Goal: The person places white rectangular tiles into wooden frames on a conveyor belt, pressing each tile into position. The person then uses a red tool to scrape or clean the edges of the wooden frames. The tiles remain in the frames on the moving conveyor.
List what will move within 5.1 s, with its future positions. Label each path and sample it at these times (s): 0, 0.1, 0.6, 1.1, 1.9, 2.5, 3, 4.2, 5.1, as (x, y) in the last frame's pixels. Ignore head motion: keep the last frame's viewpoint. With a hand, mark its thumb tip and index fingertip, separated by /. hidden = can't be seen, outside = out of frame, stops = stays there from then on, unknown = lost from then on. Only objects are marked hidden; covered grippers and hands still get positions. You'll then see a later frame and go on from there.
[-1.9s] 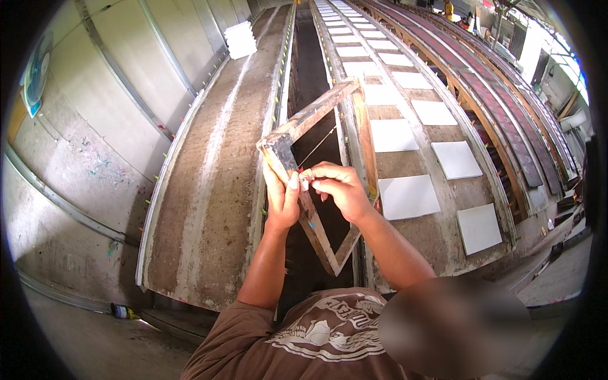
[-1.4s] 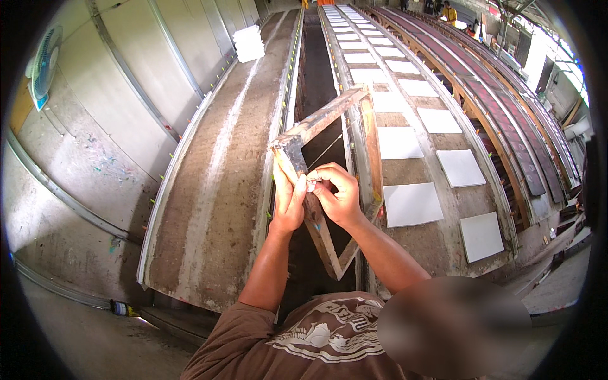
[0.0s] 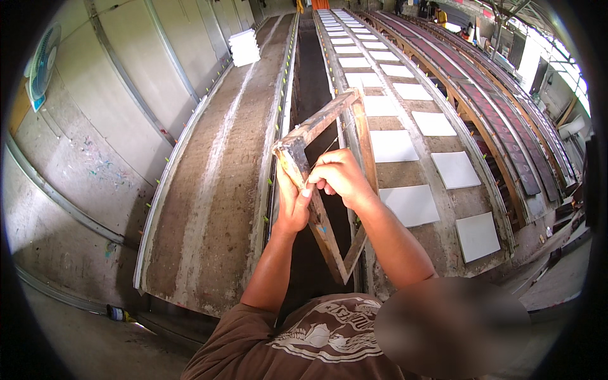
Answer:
left hand: (309, 187)/(281, 154) (307, 187)/(280, 153) (299, 181)/(276, 154) (301, 182)/(279, 153) (298, 179)/(277, 155) (299, 180)/(280, 152) stops
right hand: (313, 174)/(312, 180) (312, 174)/(313, 180) (306, 173)/(310, 173) (308, 183)/(312, 180) (310, 180)/(313, 180) (318, 181)/(314, 178) (312, 181)/(318, 180) (317, 179)/(320, 175) (325, 184)/(319, 180)

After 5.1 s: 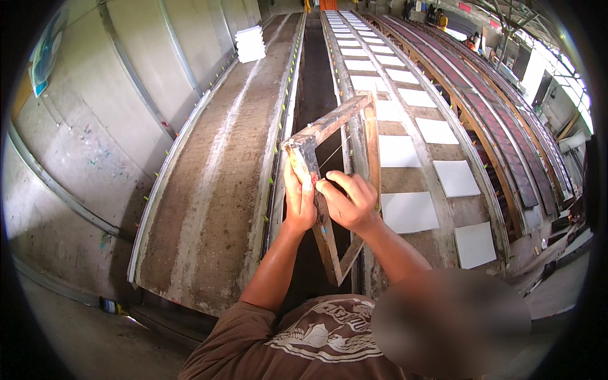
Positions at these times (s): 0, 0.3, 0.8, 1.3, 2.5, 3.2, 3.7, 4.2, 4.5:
wooden frame with strings: (337, 179) (341, 178) (337, 180) (334, 180) (337, 178) (334, 181) (342, 183) (346, 151) (317, 104)
red piece of tape: hidden hidden hidden hidden hidden hidden (378, 221) (355, 232) (270, 203)
left hand: (309, 180)/(293, 151) (312, 180)/(292, 150) (306, 187)/(289, 154) (309, 183)/(283, 156) (307, 180)/(284, 153) (301, 193)/(283, 162) (301, 192)/(280, 164) (207, 217)/(227, 207) (284, 225)/(294, 221)
right hand: (331, 188)/(326, 183) (328, 180)/(330, 178) (320, 181)/(323, 181) (317, 178)/(320, 178) (314, 178)/(321, 179) (328, 174)/(341, 162) (325, 141)/(319, 128) (393, 45)/(399, 26) (430, 41)/(443, 38)

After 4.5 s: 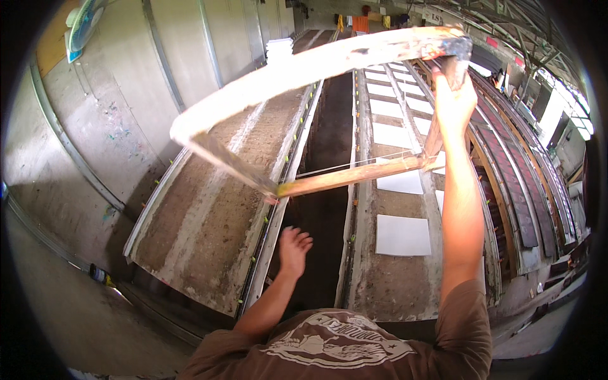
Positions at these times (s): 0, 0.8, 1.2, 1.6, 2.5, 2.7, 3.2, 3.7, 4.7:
wooden frame with strings: (328, 119) (336, 141) (293, 161) (219, 211) (188, 228) (192, 232) (196, 223) (193, 211) (200, 205)
red piece of tape: (272, 200) (225, 182) (188, 178) (143, 205) (130, 227) (137, 228) (142, 224) (156, 222) (160, 198)
small crumpled red tape scrap: hidden (449, 162) (404, 171) (318, 183) (260, 195) (261, 200) (262, 202) (247, 196) hidden
left hand: (282, 228)/(293, 226) (281, 209)/(295, 203) (237, 223)/(252, 228) (177, 250)/(191, 257) (159, 256)/(169, 264) (163, 256)/(172, 266) (168, 252)/(177, 262) (178, 255)/(180, 260) (185, 251)/(181, 252)
right hand: (436, 71)/(450, 69) (426, 179)/(430, 178) (384, 197)/(393, 191) (299, 217)/(316, 207) (254, 226)/(265, 218) (260, 230)/(267, 222) (258, 230)/(262, 225) (243, 229)/(246, 221) (157, 199)/(160, 196)

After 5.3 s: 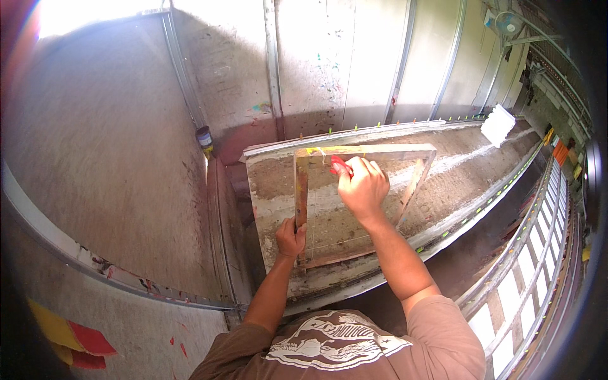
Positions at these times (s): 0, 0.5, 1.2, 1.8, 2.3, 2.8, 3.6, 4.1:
red piece of tape: (340, 165) (339, 163) (337, 165) (345, 163) (356, 222) (351, 259) stops
left hand: (304, 224)/(298, 217) (300, 223)/(293, 217) (330, 169)/(303, 149) (328, 166)/(302, 149) (324, 164)/(298, 147) (322, 163)/(296, 147) (326, 163)/(299, 148) (292, 155)/(299, 143)
right hand: (339, 166)/(349, 168) (336, 165)/(349, 147) (340, 163)/(351, 148) (354, 158)/(360, 155) (362, 221)/(364, 221) (356, 258)/(362, 250) (345, 169)/(348, 164) (327, 188)/(324, 179)

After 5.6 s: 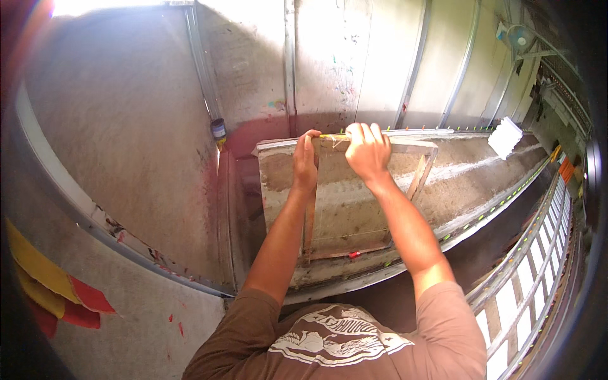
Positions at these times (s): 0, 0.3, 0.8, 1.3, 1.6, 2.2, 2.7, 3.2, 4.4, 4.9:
left hand: (307, 140)/(318, 133) (308, 139)/(319, 134) (316, 141)/(319, 135) (299, 144)/(313, 134) (329, 143)/(318, 134) (335, 147)/(311, 132) (332, 146)/(303, 129) stops
right hand: (352, 136)/(352, 133) (336, 164)/(335, 162) (350, 137)/(350, 135) (323, 148)/(326, 145) (345, 136)/(346, 135) (343, 148)/(355, 142) (352, 194)/(363, 188) (353, 259)/(353, 251) (355, 255)/(360, 251) (359, 255)/(363, 252)

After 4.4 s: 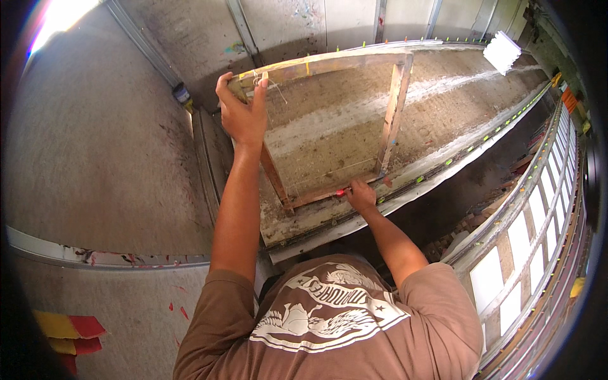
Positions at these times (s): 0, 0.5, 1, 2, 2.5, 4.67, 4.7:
red piece of tape: (341, 192) (343, 191) (342, 192) (266, 100) (293, 106) (285, 55) (283, 57)
left hand: (263, 80)/(227, 75) (266, 81)/(229, 75) (267, 81)/(230, 74) (272, 89)/(236, 77) (276, 90)/(238, 79) (277, 117)/(271, 120) (275, 118)/(270, 121)
right hand: (347, 191)/(352, 186) (351, 191)/(355, 187) (346, 191)/(353, 188) (278, 96)/(280, 84) (298, 102)/(299, 92) (296, 49)/(298, 49) (297, 50)/(299, 49)

